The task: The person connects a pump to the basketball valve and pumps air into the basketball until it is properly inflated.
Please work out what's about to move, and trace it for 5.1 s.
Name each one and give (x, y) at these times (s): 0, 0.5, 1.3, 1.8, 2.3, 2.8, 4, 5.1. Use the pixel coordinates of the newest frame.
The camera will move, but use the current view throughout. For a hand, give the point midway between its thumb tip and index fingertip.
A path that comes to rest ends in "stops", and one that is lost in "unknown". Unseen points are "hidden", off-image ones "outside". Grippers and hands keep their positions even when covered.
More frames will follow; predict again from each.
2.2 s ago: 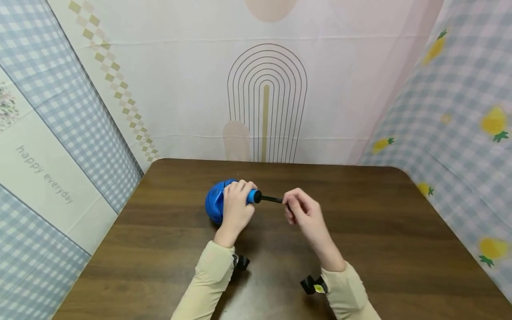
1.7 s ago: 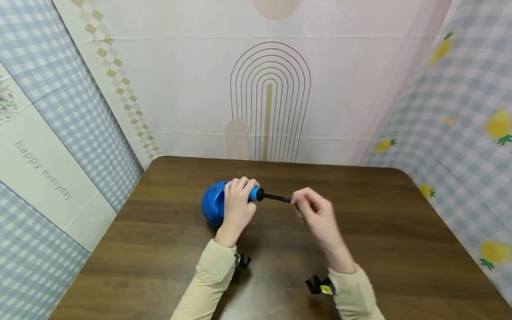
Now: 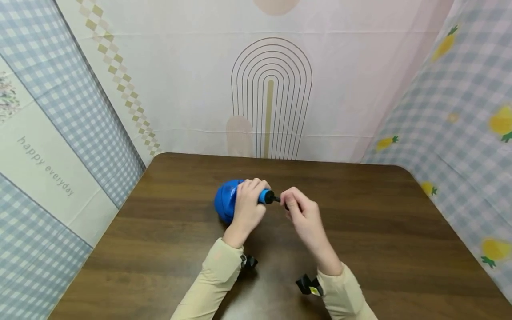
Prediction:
small blue basketball: (233, 202) (235, 202) (240, 204) (243, 207) (241, 205) (232, 202) stops
blue hand pump with black handle: (262, 196) (263, 195) (271, 200) (274, 202) (269, 199) (259, 195) (265, 199) (267, 197)
left hand: (266, 193) (270, 196) (279, 197) (281, 200) (278, 198) (265, 194) (273, 197) (279, 197)

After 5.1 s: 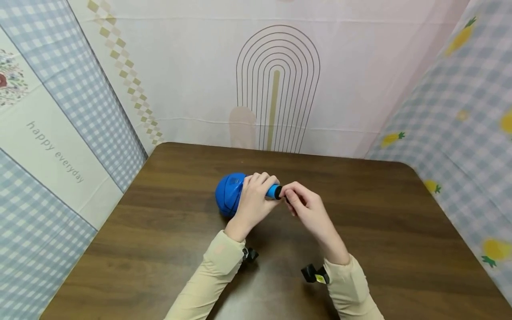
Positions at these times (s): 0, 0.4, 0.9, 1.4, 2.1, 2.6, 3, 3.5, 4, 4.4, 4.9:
small blue basketball: (234, 196) (235, 193) (236, 193) (234, 194) (233, 193) (232, 190) (237, 193) (252, 193) (255, 194) stops
blue hand pump with black handle: (270, 190) (267, 184) (267, 185) (274, 186) (272, 185) (265, 179) (280, 186) (291, 185) (297, 187) stops
left hand: (282, 191) (280, 186) (279, 185) (286, 188) (283, 186) (279, 181) (290, 188) (272, 180) (273, 191) stops
right hand: (286, 194) (302, 192) (298, 192) (294, 187) (293, 186) (306, 179) (290, 183) (296, 184) (306, 183) stops

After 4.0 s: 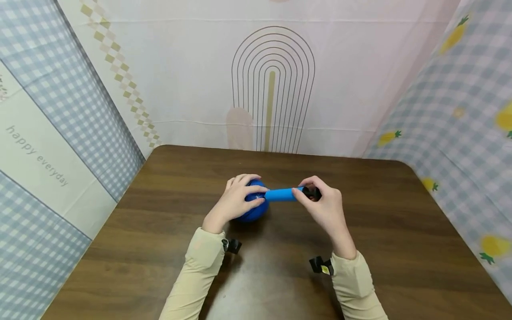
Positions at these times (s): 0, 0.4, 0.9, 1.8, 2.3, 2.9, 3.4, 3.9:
small blue basketball: (249, 200) (253, 200) (253, 199) (253, 200) (255, 199) (251, 196) (238, 188) hidden
blue hand pump with black handle: (290, 194) (294, 194) (294, 194) (292, 195) (295, 195) (334, 188) (315, 190) hidden
left hand: (267, 196) (269, 197) (270, 193) (269, 193) (270, 193) (261, 185) (238, 177) unknown
right hand: (300, 189) (303, 189) (302, 189) (301, 191) (304, 191) (344, 182) (323, 187) unknown

